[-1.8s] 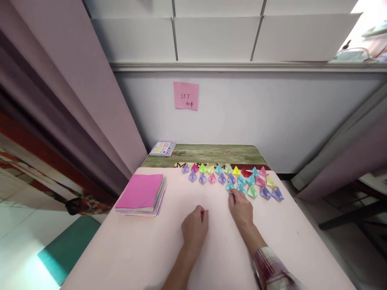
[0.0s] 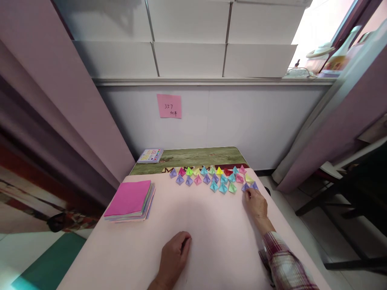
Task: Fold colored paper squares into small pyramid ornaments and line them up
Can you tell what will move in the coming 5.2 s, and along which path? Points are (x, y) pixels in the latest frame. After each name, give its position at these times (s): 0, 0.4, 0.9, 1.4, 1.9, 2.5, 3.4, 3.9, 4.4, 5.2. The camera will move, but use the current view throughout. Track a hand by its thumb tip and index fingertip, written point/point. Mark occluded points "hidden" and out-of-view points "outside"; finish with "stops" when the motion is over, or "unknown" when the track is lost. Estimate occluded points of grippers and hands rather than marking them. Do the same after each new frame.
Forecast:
light green paper pyramid: (232, 188) (232, 188) (232, 188) (232, 188) (232, 188) (232, 188) (232, 187) (238, 184) stops
right hand: (247, 193)/(246, 192) (252, 190)/(253, 187) (257, 190)/(255, 189) (260, 186)/(258, 186) (256, 185)/(254, 186) (246, 189)/(245, 187) (234, 192)/(233, 193) (240, 189)/(239, 190) (224, 192)/(223, 191) (232, 190)/(230, 190)

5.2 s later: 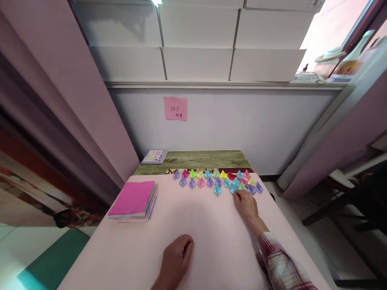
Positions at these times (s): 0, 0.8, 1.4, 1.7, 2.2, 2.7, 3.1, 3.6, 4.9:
turquoise paper pyramid: (218, 190) (223, 191) (226, 190) stops
left hand: (192, 243)/(193, 247) (191, 244)/(192, 248) (192, 244)/(193, 247) (177, 236)/(177, 235) (150, 219)/(144, 204) (149, 210)/(143, 208) (142, 203)/(131, 209) (139, 201)/(134, 207) unknown
right hand: (236, 194)/(234, 194) (224, 196)/(224, 198) (225, 214)/(224, 218) (220, 237)/(219, 236) (219, 240)/(219, 238) (221, 239)/(219, 239) (220, 238)/(218, 240) (220, 241)/(219, 242) (223, 242)/(221, 245)

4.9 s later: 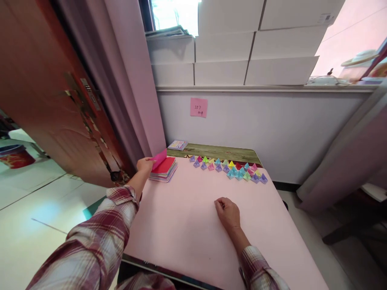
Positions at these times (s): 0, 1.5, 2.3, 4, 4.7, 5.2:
magenta paper square: hidden (207, 190) (208, 191) (202, 179) stops
right hand: (218, 202)/(217, 205) (217, 203)/(215, 203) (220, 194)/(226, 189) unknown

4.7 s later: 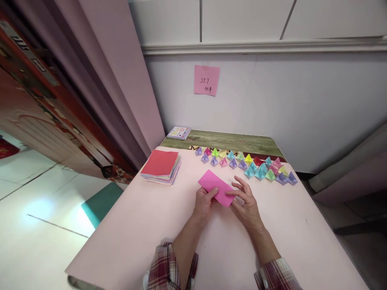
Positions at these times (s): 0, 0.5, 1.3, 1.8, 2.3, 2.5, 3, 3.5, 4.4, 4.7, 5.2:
magenta paper square: (217, 188) (216, 187) (227, 188) (227, 192) (227, 195) (227, 193) (225, 195) (223, 194) (224, 191) (224, 193) (227, 207)
left hand: (219, 188)/(218, 184) (215, 185)/(216, 184) (212, 182)/(217, 184) (214, 186)/(214, 185) (219, 188)/(217, 180) (219, 187)/(220, 186) (222, 190)/(221, 187) (218, 188)/(217, 188) (228, 195)/(225, 191) (227, 196)/(226, 194) (226, 196)/(222, 198)
right hand: (229, 199)/(226, 194) (236, 194)/(233, 189) (232, 193)/(233, 192) (235, 193)/(234, 187) (232, 195)/(233, 191) (232, 194)/(236, 190) (233, 194)/(234, 186) (233, 202)/(232, 186) (232, 194)/(236, 191) (230, 196)/(229, 191) (227, 204)/(232, 210)

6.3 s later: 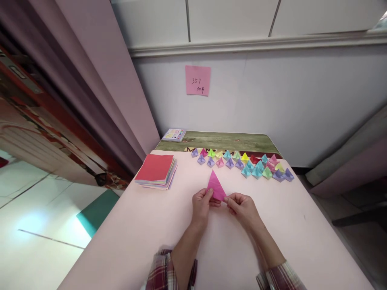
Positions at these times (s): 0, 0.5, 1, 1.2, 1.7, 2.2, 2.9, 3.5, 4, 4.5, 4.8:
magenta paper square: (215, 188) (231, 195) (223, 195) (222, 196) (222, 198) (220, 200) (220, 200) (224, 203) (228, 195) stops
left hand: (214, 188)/(216, 195) (222, 194)/(220, 192) (223, 196)/(224, 194) (223, 196)/(224, 195) (222, 193)/(221, 198) (221, 192)/(220, 198) (220, 194)/(219, 199) (222, 197)/(221, 201) (224, 196)/(223, 196) (228, 201)/(224, 195) (226, 199)/(224, 195)
right hand: (226, 198)/(228, 204) (230, 193)/(231, 198) (225, 196)/(224, 193) (223, 197)/(224, 193) (223, 200)/(223, 194) (220, 203)/(221, 196) (224, 199)/(221, 197) (229, 195)/(227, 194) (233, 191)/(231, 190) stops

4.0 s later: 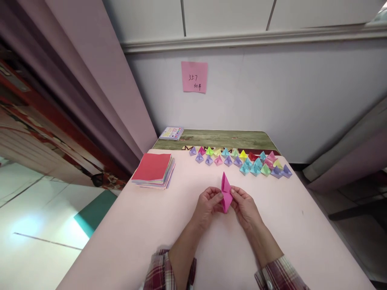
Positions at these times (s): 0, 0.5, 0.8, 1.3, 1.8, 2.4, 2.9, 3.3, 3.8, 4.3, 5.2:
magenta paper square: (226, 193) (227, 195) (226, 195) (225, 195) (222, 193) (223, 195) (224, 202) (221, 197) (228, 198) (221, 198) (216, 200)
left hand: (223, 194)/(221, 194) (226, 199)/(223, 193) (225, 197)/(223, 193) (227, 200)/(225, 193) (221, 197)/(220, 191) (224, 193)/(223, 195) (230, 199)/(232, 204) (223, 196)/(224, 195) (225, 202)/(228, 193) (220, 196)/(223, 196) (211, 194)/(210, 186)
right hand: (231, 189)/(229, 188) (230, 190)/(227, 188) (231, 190)/(227, 188) (231, 189)/(229, 188) (230, 189)/(227, 189) (228, 190)/(228, 189) (231, 192)/(227, 190) (228, 198)/(226, 188) (231, 198)/(229, 190) (230, 202)/(222, 189) (226, 204)/(221, 199)

